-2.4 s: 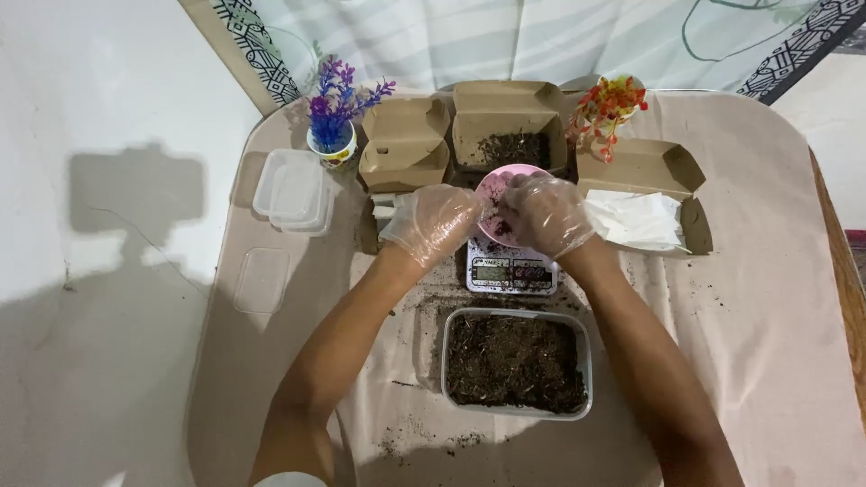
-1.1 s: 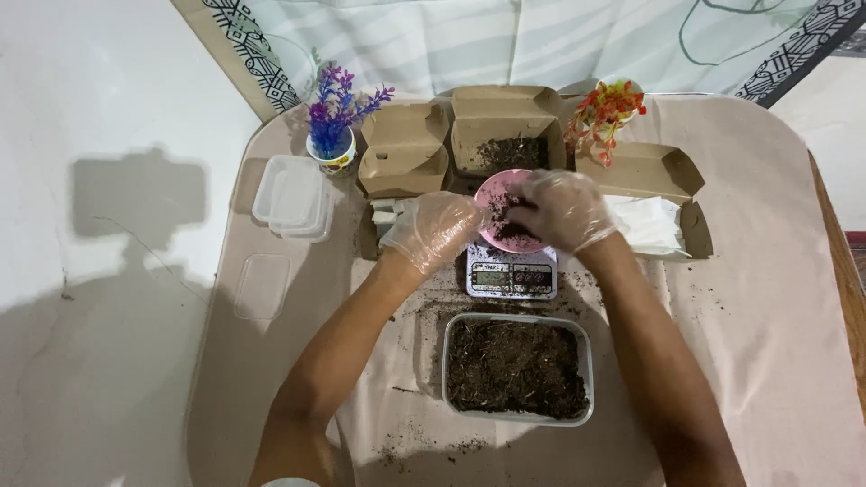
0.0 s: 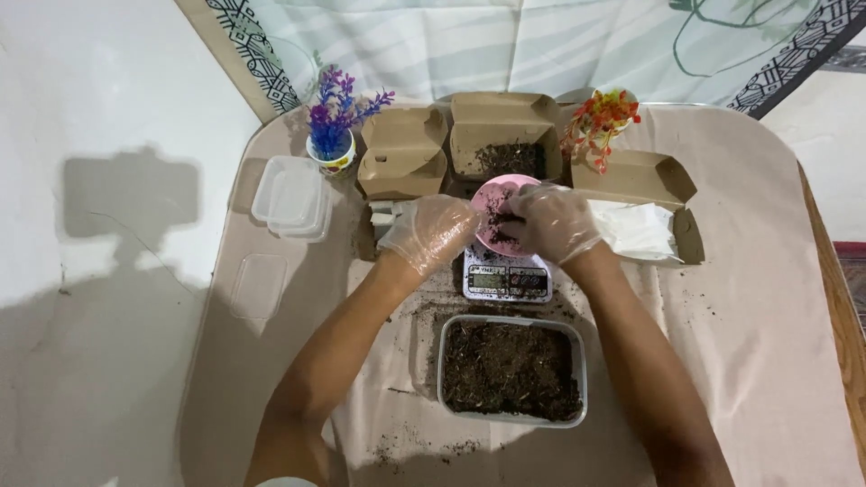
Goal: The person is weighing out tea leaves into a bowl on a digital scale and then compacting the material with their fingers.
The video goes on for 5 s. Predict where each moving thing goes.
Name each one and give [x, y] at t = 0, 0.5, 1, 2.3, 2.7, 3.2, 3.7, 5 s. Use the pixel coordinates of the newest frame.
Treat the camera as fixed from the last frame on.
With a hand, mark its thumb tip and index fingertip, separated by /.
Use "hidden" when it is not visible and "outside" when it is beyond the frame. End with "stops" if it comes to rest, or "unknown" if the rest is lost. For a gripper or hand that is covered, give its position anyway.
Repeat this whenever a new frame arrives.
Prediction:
right hand: [500, 232]/[509, 216] [516, 183]/[518, 189] [508, 225]/[522, 207] [503, 203]/[507, 202] [513, 215]/[539, 217] [497, 224]/[507, 223] [509, 225]/[518, 203] [528, 251]/[523, 221]

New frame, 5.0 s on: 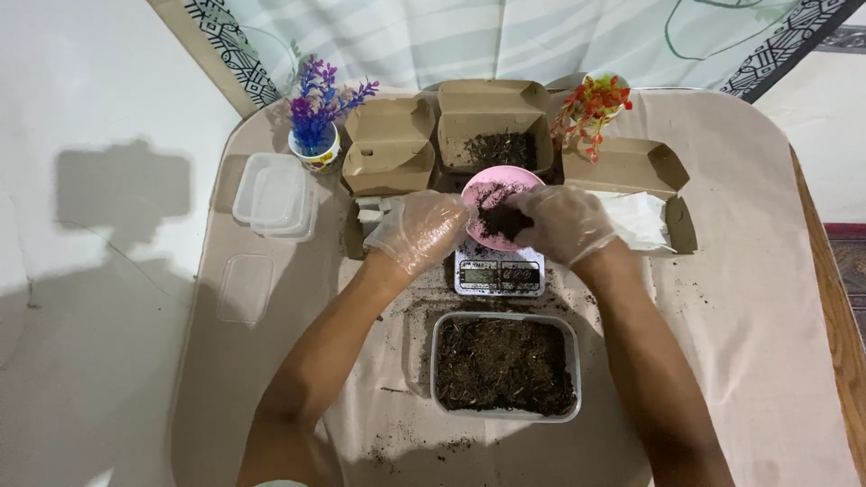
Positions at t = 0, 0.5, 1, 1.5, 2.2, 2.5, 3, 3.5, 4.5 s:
left hand: [467, 233]/[456, 230] [460, 230]/[446, 232] [463, 229]/[447, 233] [469, 226]/[448, 230] [464, 231]/[447, 227] [468, 225]/[459, 224] [486, 197]/[490, 201] [493, 221]/[510, 196] [492, 243]/[491, 220]
right hand: [520, 242]/[514, 211] [512, 198]/[510, 194] [518, 180]/[515, 176] [504, 214]/[500, 205] [503, 206]/[503, 200] [516, 180]/[510, 173] [557, 172]/[551, 158] [590, 211]/[597, 194] [614, 163]/[611, 145]

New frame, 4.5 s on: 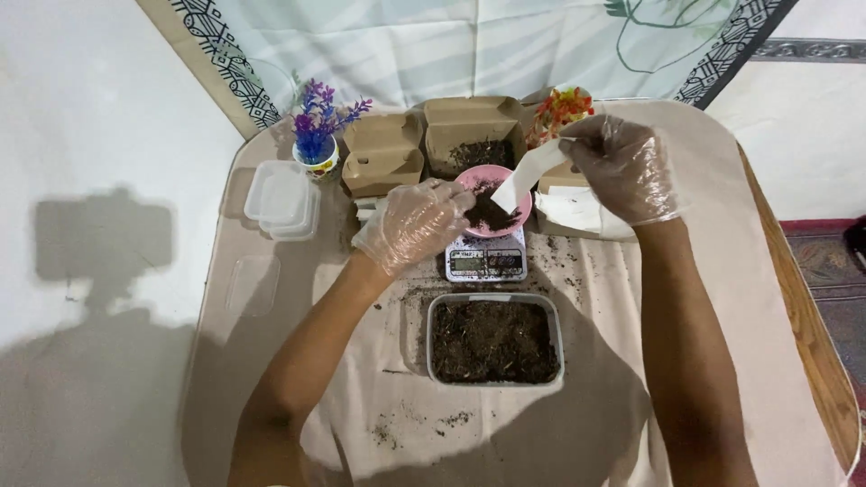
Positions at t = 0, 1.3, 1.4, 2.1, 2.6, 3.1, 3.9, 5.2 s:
small white empty tea bag pouch: [528, 174] [492, 253] [494, 256] [517, 191] [510, 178] [502, 179] stops
left hand: [472, 223]/[470, 204] [500, 221]/[516, 235] [502, 223]/[517, 230] [553, 212]/[548, 188] [522, 182]/[525, 185] [501, 162]/[501, 176] [521, 183]/[515, 186] [537, 202]/[530, 195]
right hand: [567, 144]/[563, 129] [498, 260]/[484, 230] [496, 264]/[480, 233] [546, 195]/[547, 181] [525, 178]/[526, 166] [513, 181]/[518, 177] [518, 173]/[525, 167] [520, 183]/[525, 179]

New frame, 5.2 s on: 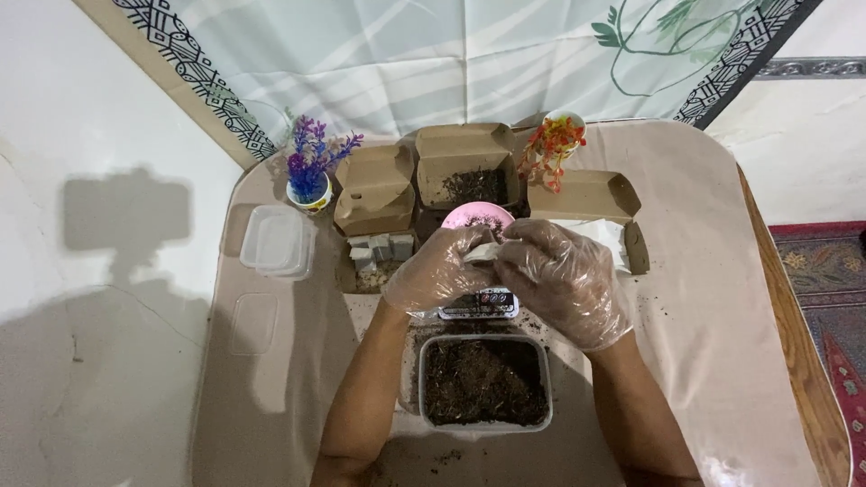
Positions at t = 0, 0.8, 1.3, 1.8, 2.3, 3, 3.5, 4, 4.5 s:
left hand: [516, 272]/[510, 264] [511, 268]/[503, 260] [518, 293]/[517, 268] [508, 268]/[503, 258] [509, 270]/[502, 253] [502, 282]/[496, 242] [490, 272]/[476, 258] [495, 279]/[480, 263] [464, 283]/[458, 240]
right hand: [499, 255]/[503, 255] [494, 257]/[495, 252] [506, 266]/[502, 271] [509, 270]/[502, 270] [498, 276]/[494, 265] [484, 270]/[488, 263] [481, 273]/[485, 261] [474, 272]/[484, 277] [508, 264]/[508, 259]

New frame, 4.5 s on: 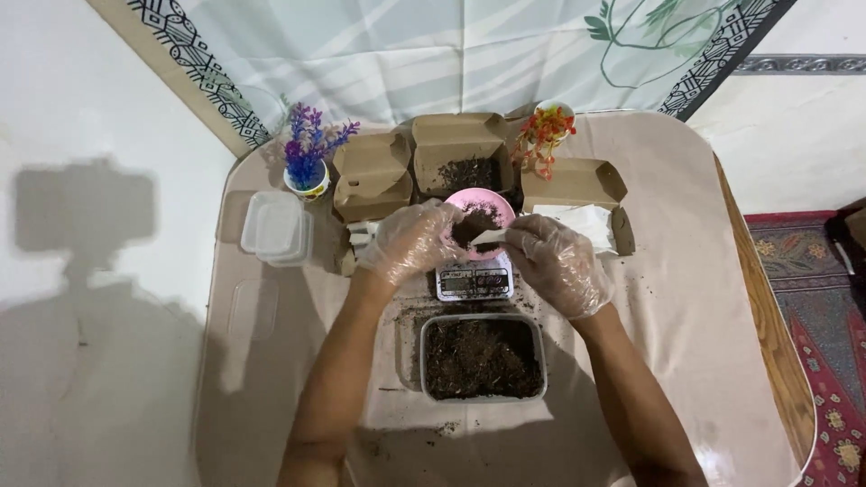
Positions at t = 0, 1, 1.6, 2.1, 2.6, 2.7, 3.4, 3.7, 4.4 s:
small white empty tea bag pouch: [489, 237] [476, 260] [457, 252] [454, 246] [462, 223] [467, 216] [468, 214] [468, 211] [452, 200]
left hand: [462, 263]/[455, 223] [488, 276]/[469, 263] [462, 269]/[453, 252] [456, 262]/[451, 239] [478, 241]/[469, 225] [493, 233]/[479, 214] [497, 219]/[494, 205] [495, 224]/[481, 217] [477, 211]/[462, 205]
right hand: [504, 244]/[505, 239] [478, 263]/[475, 244] [477, 250]/[464, 217] [462, 227]/[464, 223] [483, 200]/[482, 188] [477, 201]/[478, 188] [476, 207]/[466, 198] [487, 197]/[478, 183] [476, 234]/[472, 225]

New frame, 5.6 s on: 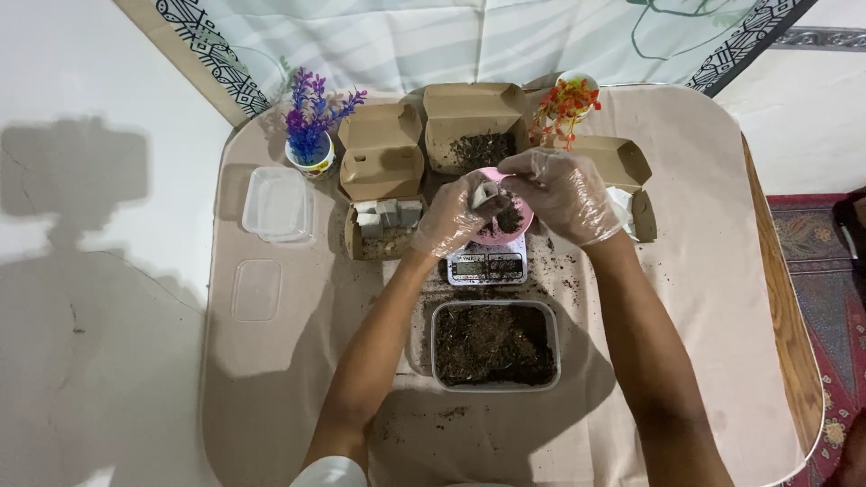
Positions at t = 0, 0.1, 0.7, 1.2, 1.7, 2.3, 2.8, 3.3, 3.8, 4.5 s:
small white empty tea bag pouch: [484, 193] [478, 191] [472, 186] [474, 187] [483, 198] [474, 191] [468, 188] [481, 195] [477, 195] [467, 188]
left hand: [508, 205]/[500, 196] [506, 201]/[490, 191] [493, 192]/[479, 188] [501, 197]/[486, 194] [504, 212]/[498, 195] [492, 203]/[478, 196] [487, 197]/[472, 192] [498, 213]/[486, 197] [500, 210]/[486, 197] [482, 203]/[469, 196]
right hand: [506, 176]/[498, 167] [507, 184]/[507, 175] [470, 234]/[478, 221] [496, 207]/[494, 197] [492, 190]/[489, 176] [492, 240]/[492, 206] [487, 228]/[490, 222] [511, 188]/[509, 176] [503, 185]/[496, 180] [483, 223]/[492, 203]

